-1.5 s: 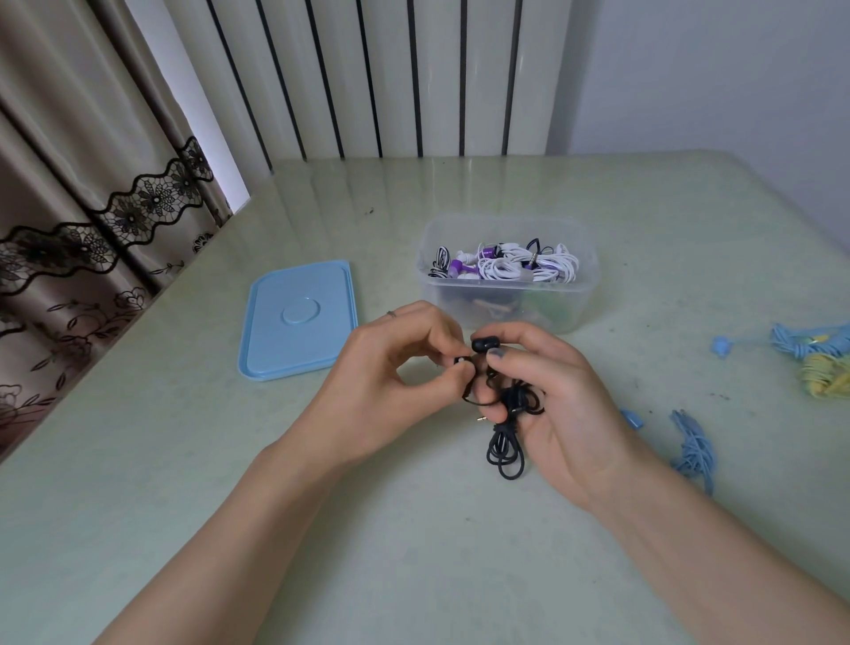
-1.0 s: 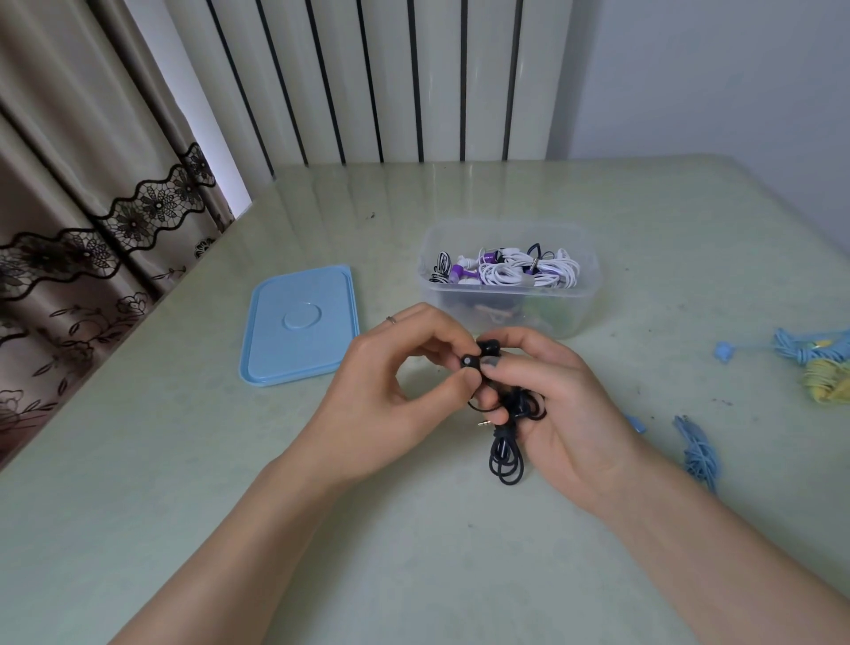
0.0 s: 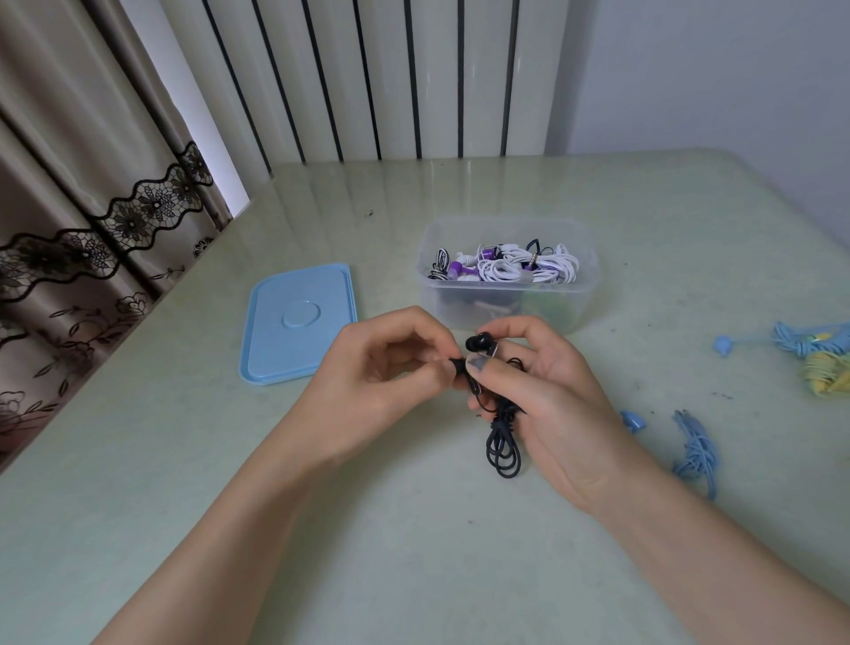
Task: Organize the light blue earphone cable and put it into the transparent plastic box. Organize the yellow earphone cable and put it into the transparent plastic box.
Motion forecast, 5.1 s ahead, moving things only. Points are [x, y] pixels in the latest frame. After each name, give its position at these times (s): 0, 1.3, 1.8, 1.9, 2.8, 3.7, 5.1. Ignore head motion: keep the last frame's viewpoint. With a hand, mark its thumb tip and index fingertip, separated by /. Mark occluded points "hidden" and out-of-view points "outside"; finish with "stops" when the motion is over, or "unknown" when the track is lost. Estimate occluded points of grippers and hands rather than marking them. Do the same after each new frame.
black earphones: [502, 412] [507, 413] [506, 409] [506, 407] [530, 260] stops
light blue earphones, thin bundle: [697, 452] [697, 452] [697, 452] [697, 452] [697, 452] [679, 492] [541, 418]
left hand: [447, 364]/[451, 362] [465, 366]/[468, 357] [459, 363]/[465, 350] [454, 360]/[459, 350] [480, 244]/[480, 242] [602, 488]/[573, 426] [515, 368]/[508, 372]
right hand: [469, 363]/[473, 341] [482, 362]/[478, 340] [483, 352]/[470, 342] [486, 350]/[464, 340] [537, 222]/[502, 226] [656, 499]/[632, 438] [532, 363]/[535, 347]

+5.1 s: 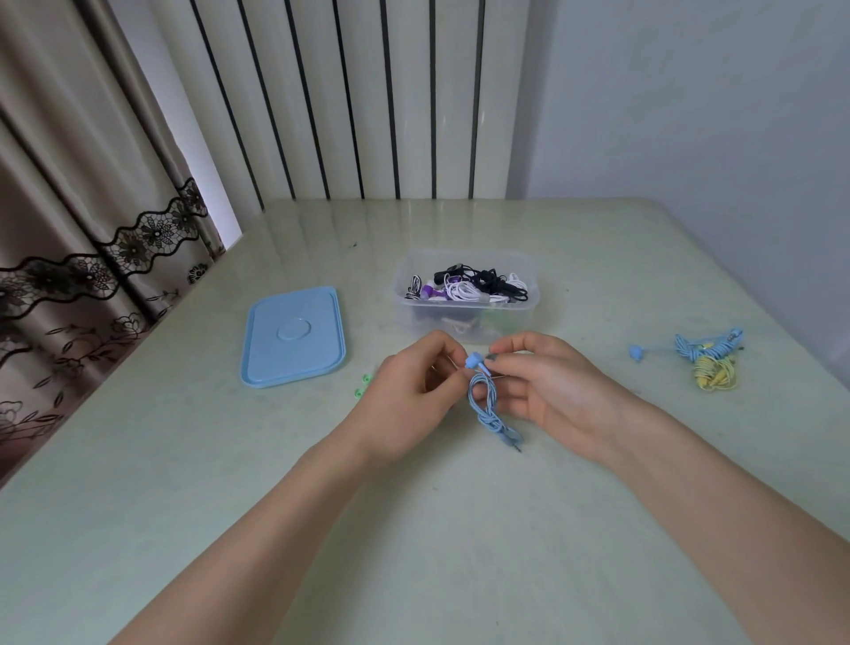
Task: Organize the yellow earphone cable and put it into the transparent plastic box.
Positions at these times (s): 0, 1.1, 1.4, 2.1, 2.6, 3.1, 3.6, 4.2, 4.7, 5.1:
light blue earphones, thin bundle: [487, 402] [498, 380] [497, 381] [486, 385] [489, 384] [486, 384] [500, 388] [511, 388] [507, 384] [507, 380]
left hand: [471, 367]/[466, 371] [394, 391]/[408, 376] [395, 387]/[404, 382] [445, 365]/[438, 359] [443, 368]/[435, 360] [441, 367]/[438, 360] [443, 367]/[446, 363] [444, 372]/[445, 366] [445, 364]/[440, 361] [447, 348]/[448, 343]
right hand: [484, 363]/[488, 352] [471, 346]/[474, 339] [468, 345]/[458, 329] [460, 355]/[454, 349] [460, 348]/[454, 344] [459, 352]/[452, 350] [462, 355]/[464, 357] [463, 361]/[470, 364] [464, 354]/[468, 361] [466, 345]/[463, 356]

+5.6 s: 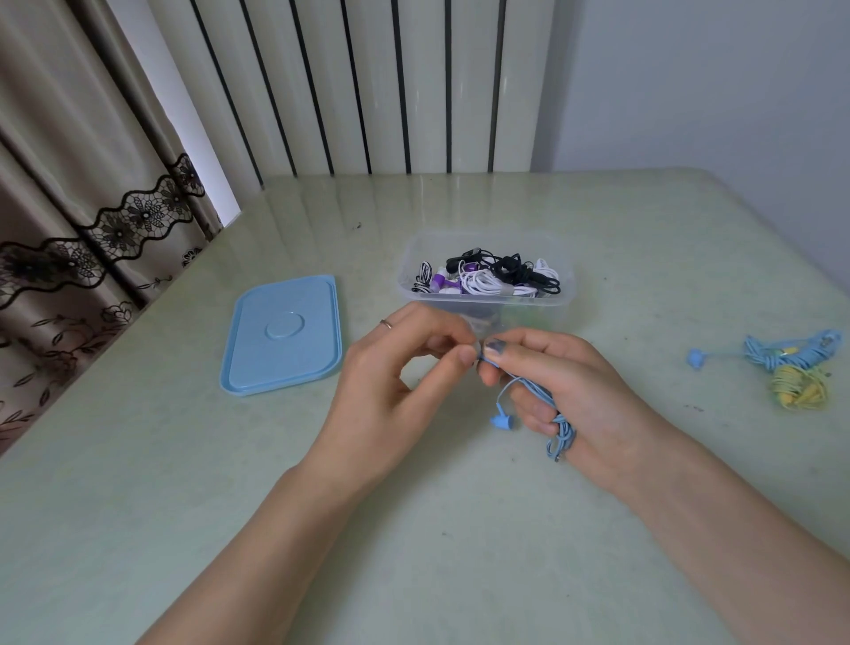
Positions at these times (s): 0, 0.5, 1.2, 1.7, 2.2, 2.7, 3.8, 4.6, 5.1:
light blue earphones, thin bundle: [547, 406] [547, 407] [536, 411] [540, 408] [533, 424] [532, 430] [528, 430] [522, 426] [527, 430]
left hand: [465, 351]/[468, 351] [464, 352]/[454, 357] [458, 346]/[455, 357] [465, 350]/[456, 357] [459, 349]/[451, 356] [453, 343]/[446, 356] [469, 357]/[455, 363] [463, 352]/[460, 347] [466, 364]/[461, 359]
right hand: [488, 350]/[480, 363] [490, 349]/[483, 365] [481, 343]/[471, 359] [484, 344]/[492, 378] [478, 344]/[512, 394] [481, 338]/[495, 369] [479, 346]/[511, 403] [474, 348]/[489, 398] [474, 352]/[509, 413]

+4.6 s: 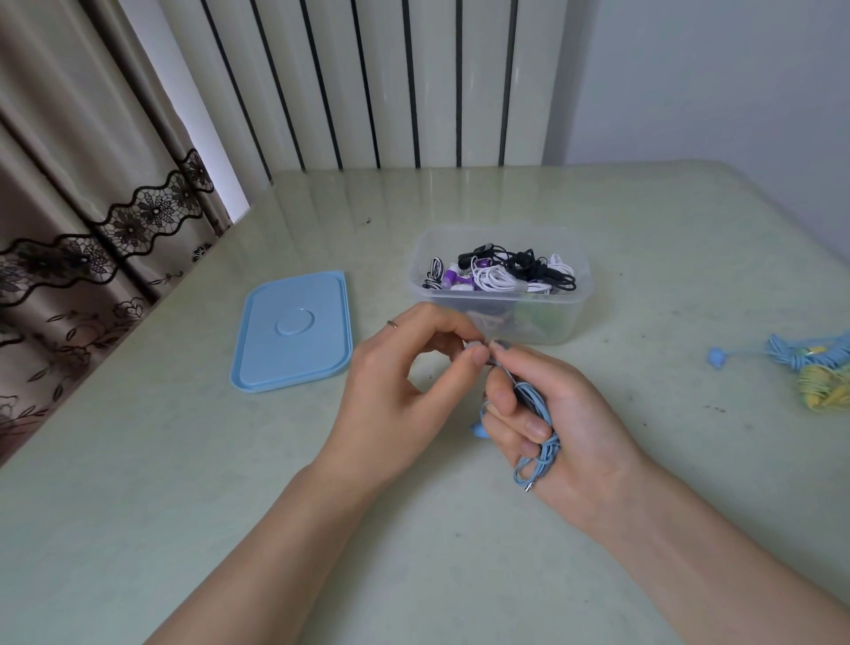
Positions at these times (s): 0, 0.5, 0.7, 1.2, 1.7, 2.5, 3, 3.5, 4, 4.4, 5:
light blue earphones, thin bundle: [538, 426] [544, 430] [545, 429] [539, 426] [566, 406] [537, 431] [540, 420] [543, 425] [540, 435] [542, 437] [553, 430]
translucent silicone ear tip: hidden hidden hidden hidden hidden hidden hidden [441, 364] [456, 365] [458, 365] hidden
left hand: [477, 349]/[474, 344] [480, 362]/[475, 357] [481, 363]/[470, 366] [467, 366]/[460, 360] [483, 406]/[483, 388] [409, 330]/[425, 358] [393, 384]/[401, 368] [432, 365]/[431, 369] [457, 375]/[455, 369] [459, 373]/[461, 368] [464, 377]/[462, 372]
right hand: [489, 346]/[505, 397] [489, 349]/[526, 413] [490, 348]/[524, 408] [478, 365]/[466, 354] [516, 342]/[521, 337] [479, 362]/[472, 354] [491, 363]/[482, 355] [492, 362]/[483, 354] [484, 363]/[478, 359] [482, 363]/[474, 362] [487, 372]/[480, 370]

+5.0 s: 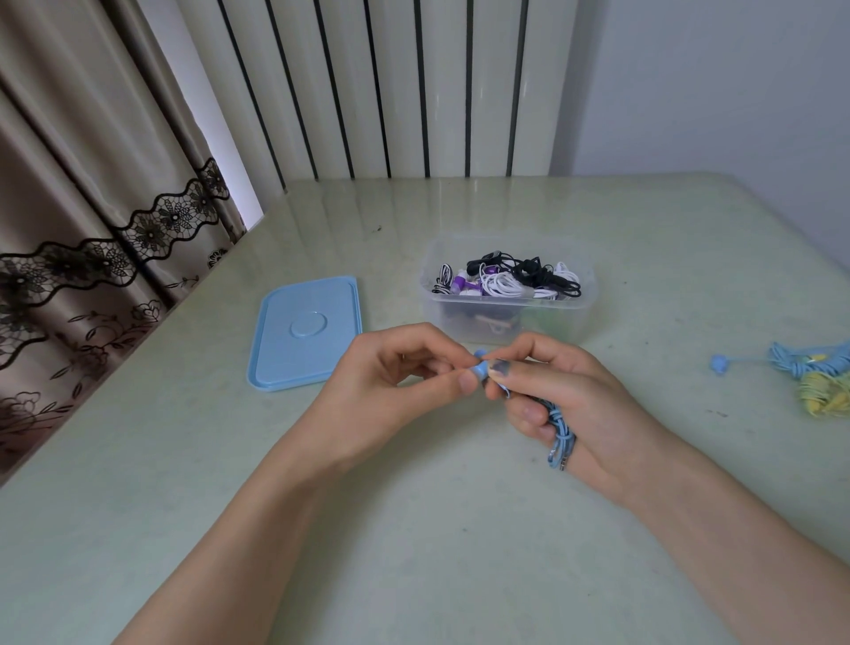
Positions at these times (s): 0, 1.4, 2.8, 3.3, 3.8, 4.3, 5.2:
light blue earphones, thin bundle: [558, 430] [540, 436] [542, 433] [543, 422] [548, 235] [551, 270] hidden
light blue earphones, thick coil: [809, 360] [809, 360] [809, 360] [809, 360] [809, 360] [809, 360] [801, 383]
left hand: [472, 378]/[470, 373] [477, 351]/[469, 365] [477, 361]/[475, 357] [470, 355]/[473, 352] [497, 221]/[495, 228] [508, 244]/[512, 251] [609, 291]/[598, 267]
right hand: [494, 373]/[488, 371] [494, 354]/[483, 357] [497, 344]/[490, 358] [499, 344]/[480, 365] [538, 164]/[534, 228] [570, 188]/[558, 228] [740, 390]/[731, 377]

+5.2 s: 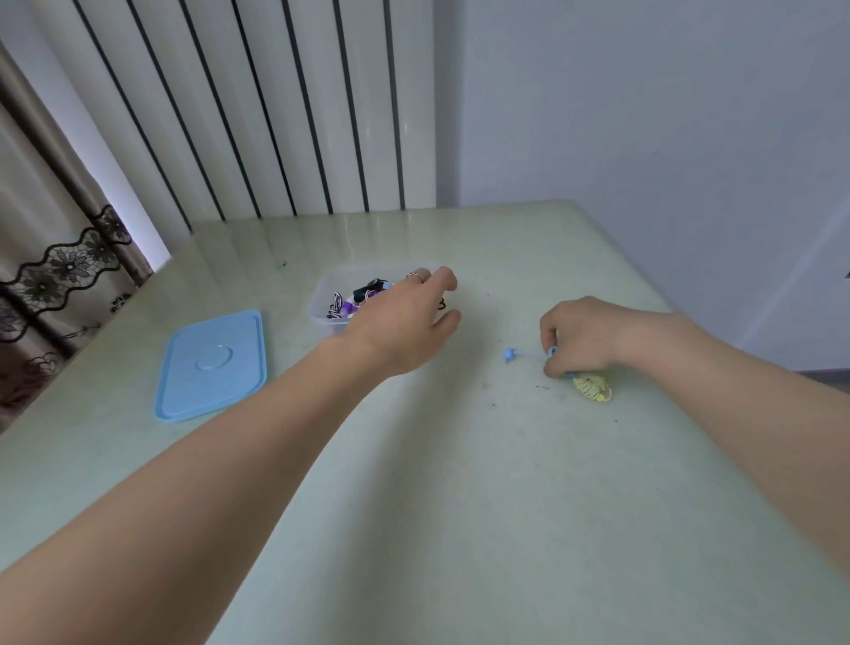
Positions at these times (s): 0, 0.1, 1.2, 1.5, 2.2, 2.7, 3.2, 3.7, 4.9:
light blue earphones, thick coil: [551, 355] [550, 373] [330, 409] [335, 419] [329, 424] [326, 419] [329, 421] [328, 421] [350, 414]
yellow earphones: [592, 387] [588, 389] [487, 403] [487, 403] [487, 403] [487, 403] [487, 403] [487, 403] hidden
left hand: [453, 304]/[449, 286] [443, 292]/[449, 276] [276, 388]/[292, 379] [293, 391]/[297, 389] [311, 391]/[312, 386] [329, 381]/[331, 383] [334, 383]/[330, 379] [333, 387]/[333, 379] [341, 394]/[347, 379]
right hand: [555, 368]/[552, 359] [528, 366]/[527, 363] [359, 382]/[338, 374] [351, 393]/[330, 377] [345, 375]/[343, 375] [348, 365]/[344, 376] [351, 372]/[345, 370] [350, 371]/[347, 369] [355, 378]/[356, 377]

